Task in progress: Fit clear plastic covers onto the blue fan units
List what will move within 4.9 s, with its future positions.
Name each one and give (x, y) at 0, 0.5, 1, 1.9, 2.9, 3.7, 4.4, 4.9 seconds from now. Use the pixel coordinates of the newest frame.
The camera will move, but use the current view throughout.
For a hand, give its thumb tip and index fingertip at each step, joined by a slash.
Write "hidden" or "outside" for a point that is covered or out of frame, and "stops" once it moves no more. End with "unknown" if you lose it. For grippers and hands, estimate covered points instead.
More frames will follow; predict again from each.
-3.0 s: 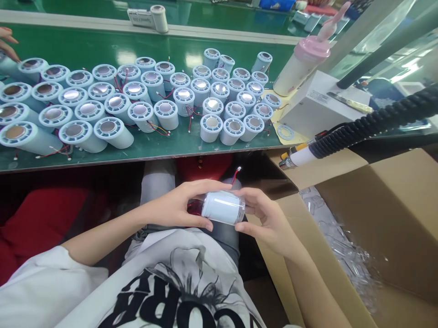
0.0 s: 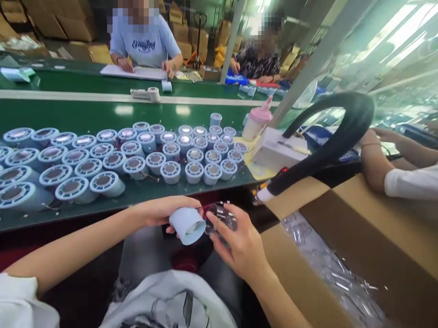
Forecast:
light blue fan unit: (187, 225) (208, 230) (215, 232) (218, 241) (220, 246) (222, 242) (195, 151) (183, 112)
clear plastic cover: (221, 220) (217, 237) (220, 232) (221, 240) (224, 245) (224, 242) (195, 150) (184, 113)
left hand: (202, 202)/(200, 218) (215, 249)/(218, 216) (214, 243)/(219, 214) (209, 264)/(224, 222) (210, 270)/(227, 229) (212, 268)/(227, 222) unknown
right hand: (218, 234)/(207, 214) (223, 236)/(223, 245) (223, 253)/(221, 231) (230, 250)/(229, 230) (235, 224)/(224, 242) (232, 262)/(230, 227) (313, 228)/(310, 227) unknown

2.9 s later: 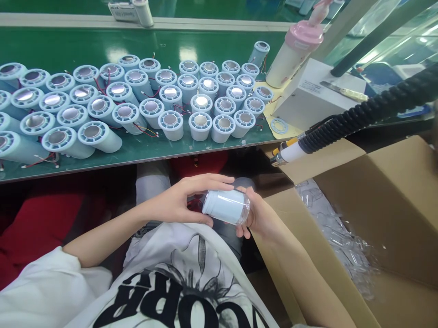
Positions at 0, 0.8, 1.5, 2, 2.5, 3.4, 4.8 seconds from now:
light blue fan unit: (224, 206) (227, 202) (194, 105) (173, 42) (235, 45) stops
clear plastic cover: (229, 207) (229, 202) (196, 106) (174, 45) (235, 48) stops
light blue fan unit: (201, 126) (201, 126) (201, 126) (201, 126) (195, 122) (219, 188) (227, 199)
clear plastic cover: hidden hidden hidden hidden (359, 206) (230, 192) (232, 199)
right hand: (244, 185)/(229, 201) (237, 222)/(238, 187) (326, 191)/(323, 190) unknown

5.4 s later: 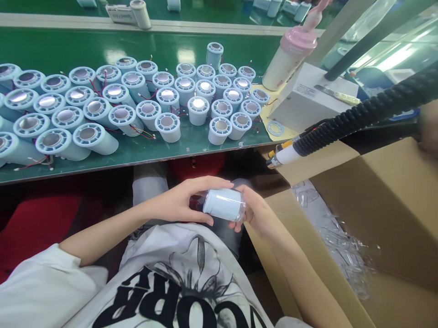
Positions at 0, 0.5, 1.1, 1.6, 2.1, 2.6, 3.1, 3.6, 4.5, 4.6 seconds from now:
light blue fan unit: (223, 204) (225, 206) (226, 202) (216, 118) (204, 14) (195, 35) stops
clear plastic cover: (228, 205) (230, 207) (228, 203) (217, 111) (205, 15) (195, 38) stops
light blue fan unit: (220, 130) (220, 130) (220, 130) (220, 130) (220, 130) (215, 129) (210, 202) (222, 196) (226, 201) (227, 201)
clear plastic cover: hidden hidden hidden hidden hidden (359, 213) (238, 188) (231, 199) (233, 202) (233, 203)
right hand: (240, 188)/(232, 197) (241, 183)/(222, 219) (238, 216)/(234, 187) (301, 187)/(290, 182) (316, 231)/(325, 241) (380, 207)/(339, 202) (231, 196)/(223, 184) (242, 191)/(244, 204) (237, 221)/(239, 192) (237, 222)/(240, 191)

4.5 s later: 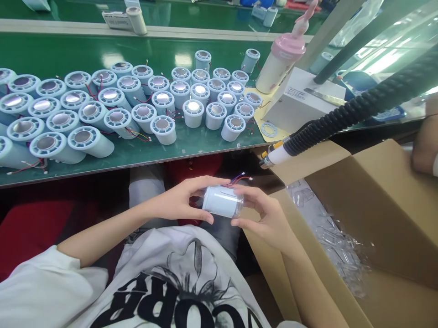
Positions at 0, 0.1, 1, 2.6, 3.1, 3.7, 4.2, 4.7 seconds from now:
light blue fan unit: (220, 201) (221, 202) (221, 206) hidden hidden (227, 57) stops
clear plastic cover: (226, 202) (226, 203) (227, 207) hidden hidden (226, 59) stops
light blue fan unit: (233, 128) (233, 128) (233, 128) (233, 128) (233, 128) (236, 126) (212, 198) (221, 194)
clear plastic cover: hidden hidden hidden hidden hidden (336, 211) (247, 195) (230, 197)
right hand: (231, 221)/(233, 193) (231, 222)/(234, 192) (237, 198)/(230, 198) (263, 194)/(256, 183) (305, 221)/(306, 218) (348, 209)/(335, 213) (242, 205)/(235, 186) (241, 194)/(237, 204)

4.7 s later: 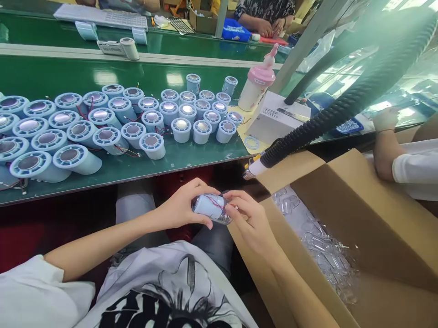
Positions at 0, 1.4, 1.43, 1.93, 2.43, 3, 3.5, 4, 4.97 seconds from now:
light blue fan unit: (209, 207) (211, 214) (211, 214) (211, 219) (232, 189) (232, 182) (239, 204) (232, 186) hidden
clear plastic cover: (217, 210) (214, 215) (214, 215) (215, 219) (235, 194) (236, 186) (251, 212) outside hidden
left hand: (216, 228)/(219, 195) (206, 233)/(218, 195) (205, 234)/(219, 195) (203, 239)/(220, 200) (231, 193)/(235, 169) (233, 188)/(235, 164) (235, 212)/(241, 190) (236, 179)/(243, 181) unknown
right hand: (227, 206)/(225, 216) (220, 231)/(221, 206) (220, 231)/(221, 206) (225, 227)/(222, 207) (243, 200)/(242, 191) (243, 185)/(241, 184) (255, 218)/(256, 207) outside (259, 216)/(240, 220)

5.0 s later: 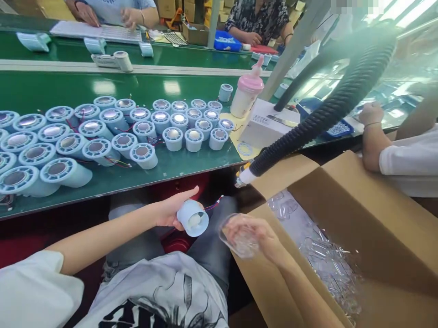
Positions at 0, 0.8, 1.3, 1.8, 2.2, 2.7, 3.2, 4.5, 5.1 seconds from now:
light blue fan unit: hidden (196, 223) (195, 223) (194, 228) (195, 229) (197, 232) (196, 225) hidden (165, 86)
clear plastic cover: (240, 236) (202, 223) (200, 223) (199, 228) (200, 230) (202, 232) (200, 226) hidden (165, 89)
right hand: (252, 228)/(233, 231) (213, 211)/(214, 222) (206, 241)/(208, 217) (209, 239)/(212, 214) (213, 223)/(212, 216) (214, 209)/(207, 222) (224, 214)/(205, 220) (325, 236)/(327, 236) unknown

